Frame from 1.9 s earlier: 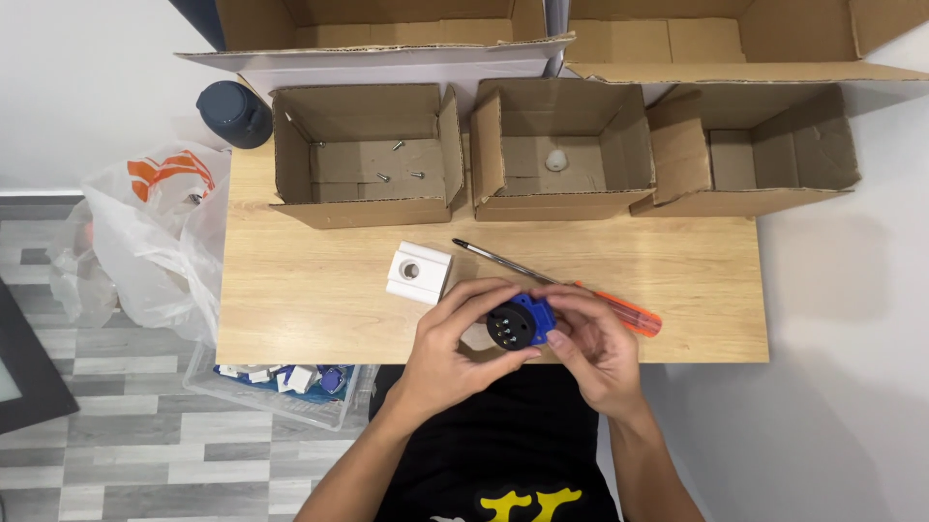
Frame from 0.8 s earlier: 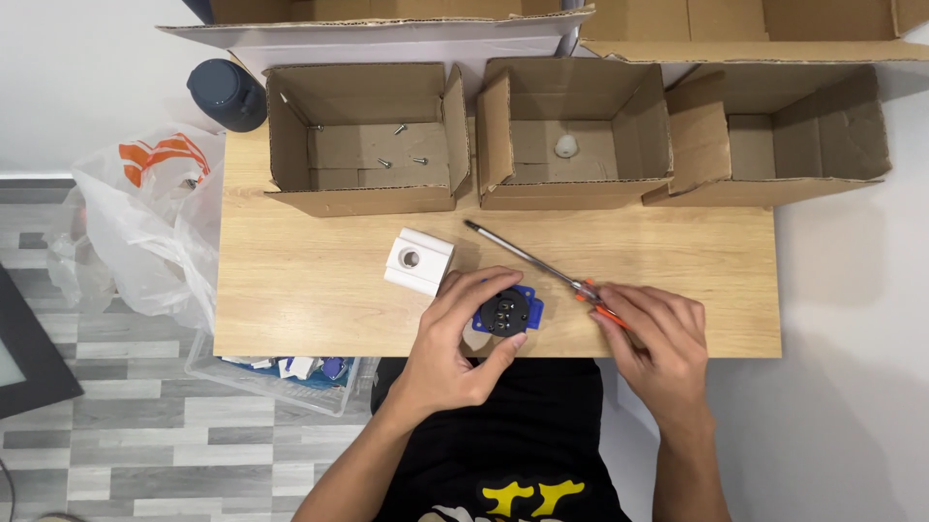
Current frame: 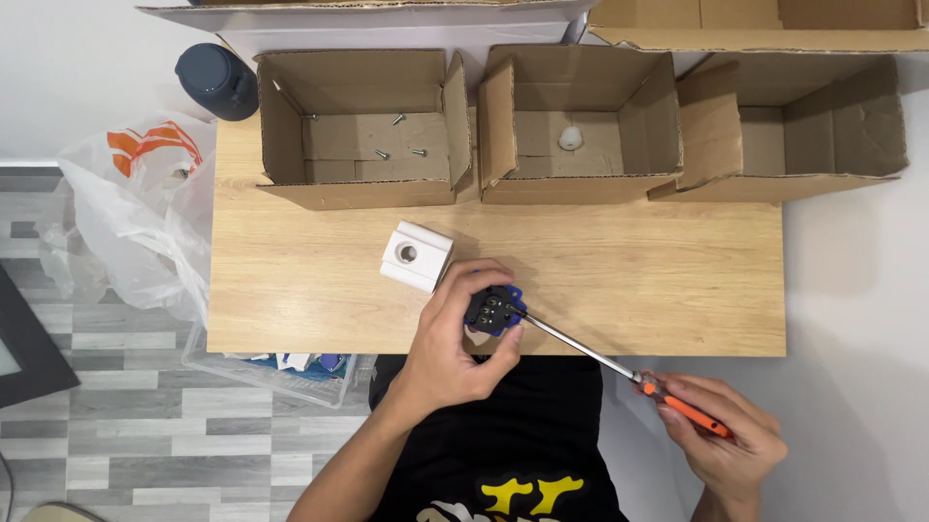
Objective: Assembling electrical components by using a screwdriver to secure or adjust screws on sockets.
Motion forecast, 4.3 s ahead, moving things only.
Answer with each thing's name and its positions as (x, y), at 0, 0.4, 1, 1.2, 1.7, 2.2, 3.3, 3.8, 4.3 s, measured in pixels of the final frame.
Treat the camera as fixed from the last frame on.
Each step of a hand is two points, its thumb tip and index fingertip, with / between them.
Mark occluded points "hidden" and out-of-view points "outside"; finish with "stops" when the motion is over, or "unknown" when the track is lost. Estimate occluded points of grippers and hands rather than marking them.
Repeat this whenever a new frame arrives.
orange-handled screwdriver: (621, 370) (620, 371) (621, 380) (619, 379) (616, 382) (606, 381) (605, 385) (600, 384) (662, 365)
left hand: (518, 328)/(509, 280) (521, 327)/(512, 287) (533, 336)/(511, 299) (544, 341)/(513, 294) (526, 329)/(510, 293) (530, 324)/(509, 293) (526, 321)/(510, 293) (522, 317)/(508, 292) (515, 325)/(500, 267)
right hand: (656, 405)/(673, 383) (647, 403)/(666, 383) (660, 415)/(667, 391) (655, 418)/(668, 395) (650, 415)/(665, 398) (650, 413)/(652, 391) (647, 422)/(659, 401) (655, 407)/(640, 389) (706, 407)/(713, 385)

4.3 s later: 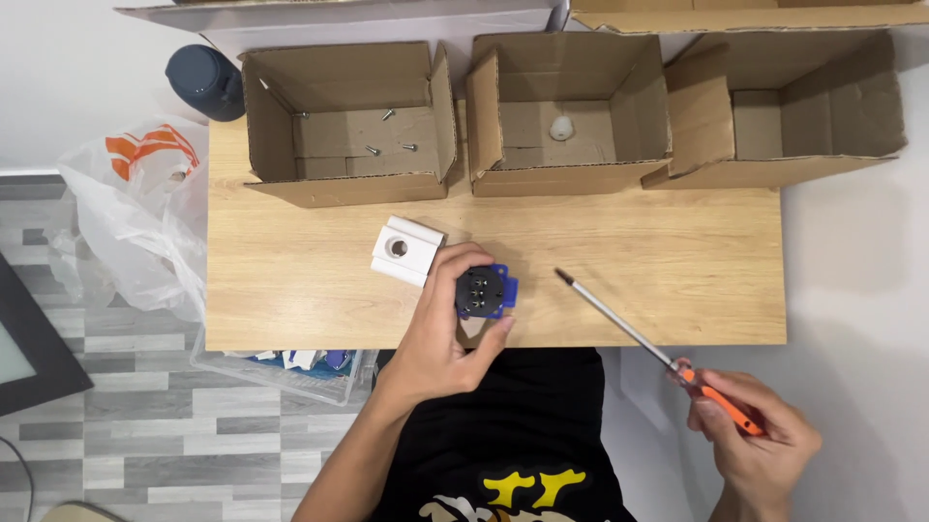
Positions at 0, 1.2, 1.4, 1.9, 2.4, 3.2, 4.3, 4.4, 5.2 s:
blue flip-lid socket with black back: (486, 291) (489, 296) (491, 296) (493, 296) (499, 306) (488, 291) (501, 286) (500, 286) (496, 299)
orange-handled screwdriver: (659, 355) (639, 329) (648, 336) (640, 333) (626, 323) (562, 264) stops
left hand: (506, 318)/(490, 260) (514, 305)/(490, 263) (515, 305)/(493, 263) (521, 314)/(494, 262) (524, 340)/(504, 268) (444, 263)/(502, 248) (438, 262)/(525, 261) (437, 263)/(525, 262) (437, 274)/(519, 263)
right hand: (704, 397)/(711, 375) (664, 375)/(703, 363) (683, 385)/(727, 376) (672, 380)/(714, 371) (652, 362)/(689, 355) (591, 299)/(603, 284) (537, 206)/(544, 264) (535, 209)/(542, 267) (530, 303)/(510, 264)

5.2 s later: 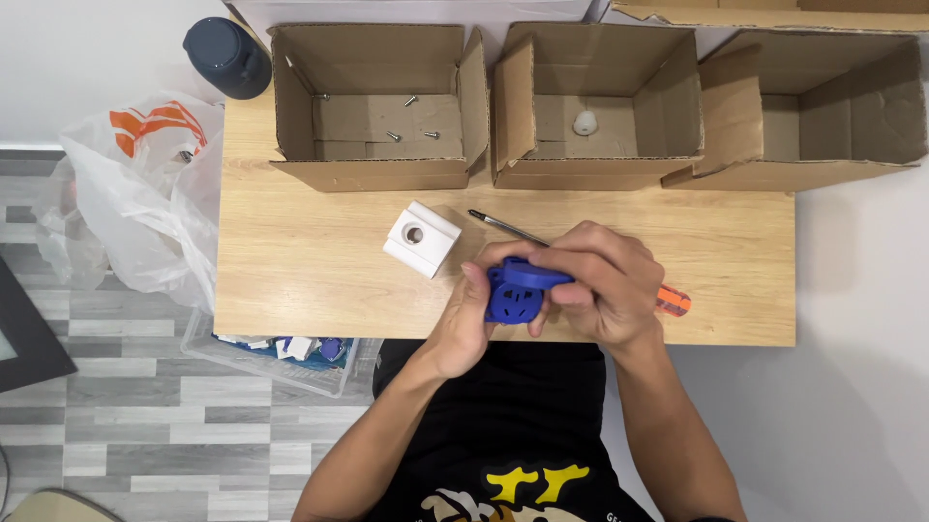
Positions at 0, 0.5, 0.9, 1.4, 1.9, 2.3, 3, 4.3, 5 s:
blue flip-lid socket with black back: (518, 290) (522, 278) (524, 276) (521, 306) (536, 340) (550, 373) outside hidden hidden
white plastic socket housing: (422, 238) (422, 238) (422, 238) (422, 238) (422, 238) (422, 238) (422, 238) (492, 293) (490, 300)
left hand: (458, 263)/(538, 256) (469, 247)/(550, 241) (487, 282)/(537, 223) (492, 321)/(519, 241) (537, 375)/(544, 329) (550, 426)/(557, 364) outside (496, 353)/(466, 276) (488, 363)/(480, 276)
right hand: (558, 294)/(534, 255) (567, 224)/(552, 246) (562, 285)/(539, 248) (527, 351)/(544, 300) (555, 347)/(567, 297) (568, 380)/(587, 353) (518, 322)/(518, 314) (481, 333)/(502, 272) (483, 338)/(505, 275)

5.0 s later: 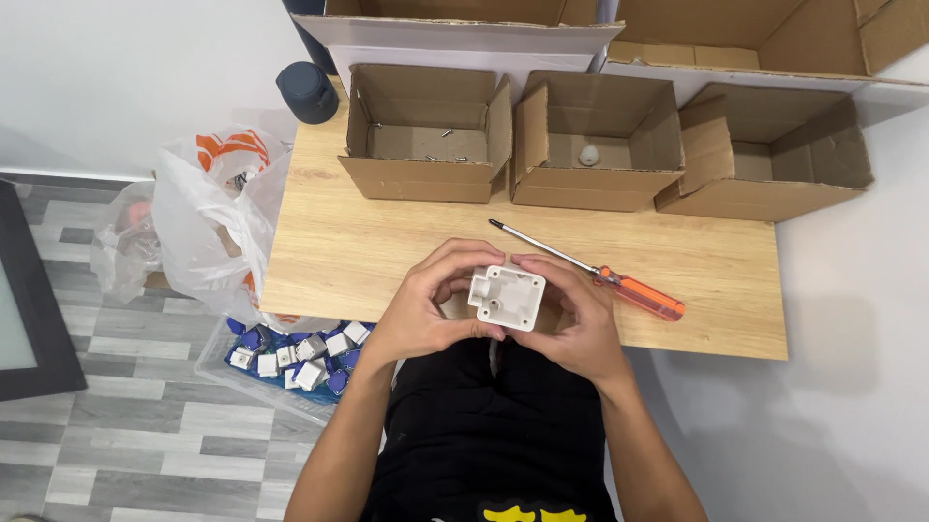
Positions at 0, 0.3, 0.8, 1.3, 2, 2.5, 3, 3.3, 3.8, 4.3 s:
white plastic socket housing: (507, 296) (506, 295) (492, 277) (493, 280) (491, 285) (490, 289) (492, 289) (493, 290) (508, 289) (515, 288)
left hand: (505, 339)/(501, 262) (502, 338)/(498, 261) (506, 319)/(480, 247) (506, 320)/(480, 249) (505, 327)/(490, 258) (505, 327)/(496, 262) (504, 328)/(494, 258) (505, 328)/(494, 256) (502, 320)/(501, 253) (509, 348)/(499, 243)
right hand: (499, 326)/(522, 267) (499, 328)/(524, 265) (517, 299)/(525, 282) (523, 299)/(520, 294) (511, 309)/(519, 274) (501, 311)/(493, 279) (503, 312)/(491, 311) (506, 311)/(493, 313) (523, 311)/(541, 261) (523, 329)/(546, 261)

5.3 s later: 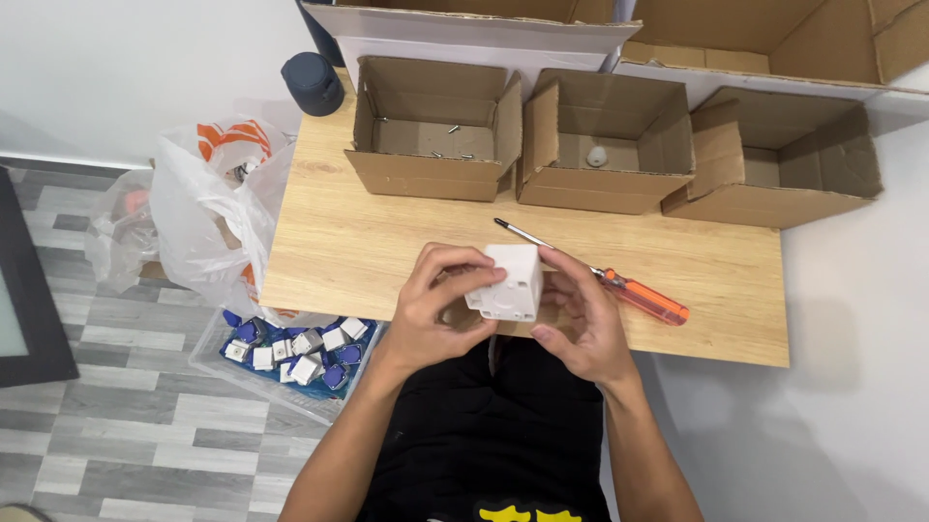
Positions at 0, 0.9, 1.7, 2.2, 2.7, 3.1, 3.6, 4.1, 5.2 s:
white plastic socket housing: (507, 283) (593, 179) (652, 10) stops
left hand: (500, 307)/(499, 273) (509, 307)/(500, 251) (526, 296)/(513, 269) (531, 294)/(521, 262) (532, 295)/(523, 264) (533, 295)/(522, 265) (533, 293)/(524, 264) (536, 289)/(529, 257) (306, 343)/(284, 349)
right hand: (527, 330)/(547, 251) (604, 228)/(636, 178) outside/(292, 511) outside outside outside outside outside unknown

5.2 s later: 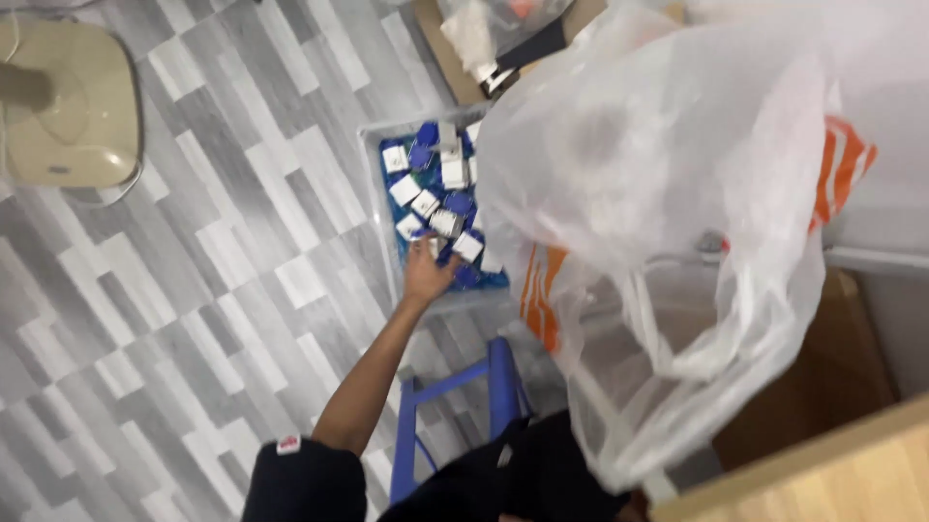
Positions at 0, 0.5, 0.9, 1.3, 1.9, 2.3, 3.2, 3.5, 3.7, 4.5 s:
assembled white socket with blue lid: hidden hidden (454, 259) (605, 461) outside outside outside outside outside outside
left hand: (460, 255)/(437, 233) (437, 250)/(431, 234) (471, 259)/(440, 237) (603, 516)/(609, 387) outside outside outside outside outside outside

